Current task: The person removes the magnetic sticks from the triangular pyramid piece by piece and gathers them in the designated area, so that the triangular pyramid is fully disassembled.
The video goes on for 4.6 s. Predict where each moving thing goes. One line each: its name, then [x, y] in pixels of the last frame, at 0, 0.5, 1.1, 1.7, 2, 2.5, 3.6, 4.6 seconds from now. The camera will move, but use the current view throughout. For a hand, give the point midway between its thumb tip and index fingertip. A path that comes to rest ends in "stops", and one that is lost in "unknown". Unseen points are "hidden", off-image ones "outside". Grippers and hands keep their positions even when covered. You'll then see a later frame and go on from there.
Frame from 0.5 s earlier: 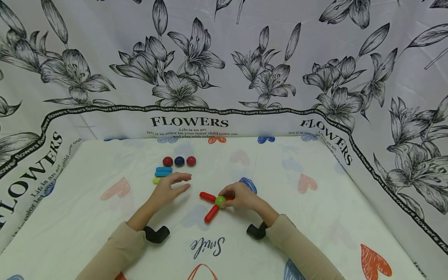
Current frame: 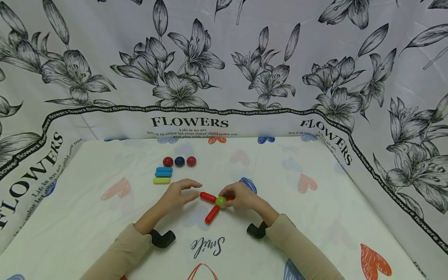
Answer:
red magnetic stick: [208, 197] [209, 197] [208, 198] [203, 199] [198, 196] [187, 192] [166, 186] [160, 185]
left hand: [195, 191] [204, 200] [205, 200] [200, 201] [195, 198] [183, 195] [162, 187] [156, 187]

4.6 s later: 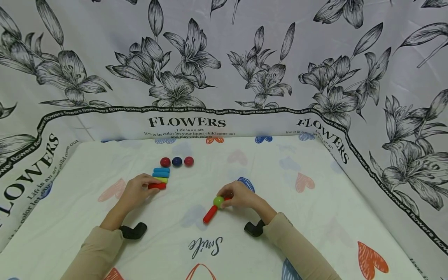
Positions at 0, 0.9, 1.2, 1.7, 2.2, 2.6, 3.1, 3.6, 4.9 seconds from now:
red magnetic stick: [210, 215] [210, 215] [210, 215] [210, 215] [210, 215] [210, 215] [209, 213] [208, 212] [194, 209]
left hand: [154, 187] [155, 186] [159, 186] [170, 193] [184, 199] [197, 209] [205, 214] [205, 214] [191, 211]

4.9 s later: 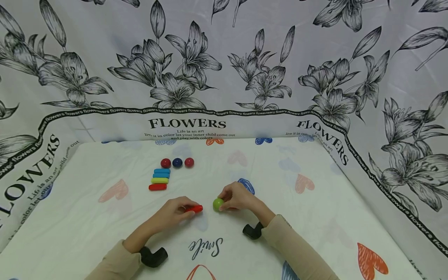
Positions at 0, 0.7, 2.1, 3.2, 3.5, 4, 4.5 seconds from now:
red magnetic stick: [195, 209] [177, 200] [157, 195] stops
left hand: [191, 212] [175, 203] [153, 198] [153, 194] [153, 194] [170, 200] [191, 212]

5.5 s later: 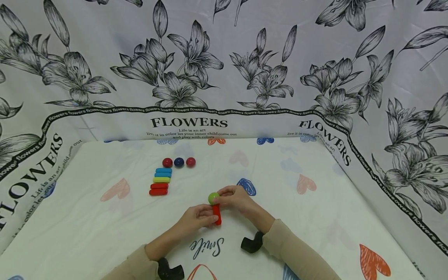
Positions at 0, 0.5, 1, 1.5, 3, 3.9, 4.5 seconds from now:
green magnetic ball: [214, 198] [212, 199] [213, 199] [213, 199] [207, 171] [203, 163] [202, 162]
right hand: [209, 199] [208, 200] [209, 199] [208, 199] [203, 171] [198, 162] [196, 162]

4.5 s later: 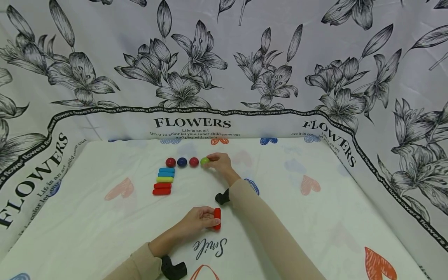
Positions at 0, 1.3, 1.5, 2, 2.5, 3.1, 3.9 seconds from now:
red magnetic stick: [217, 219] [216, 218] [212, 217] [198, 210] [188, 203] [179, 201] [165, 198]
left hand: [214, 219] [213, 217] [209, 216] [195, 211] [184, 207] [173, 206] [157, 202]
right hand: [199, 162] [206, 160] [209, 161] [210, 167] [211, 171] [215, 177] [218, 182]

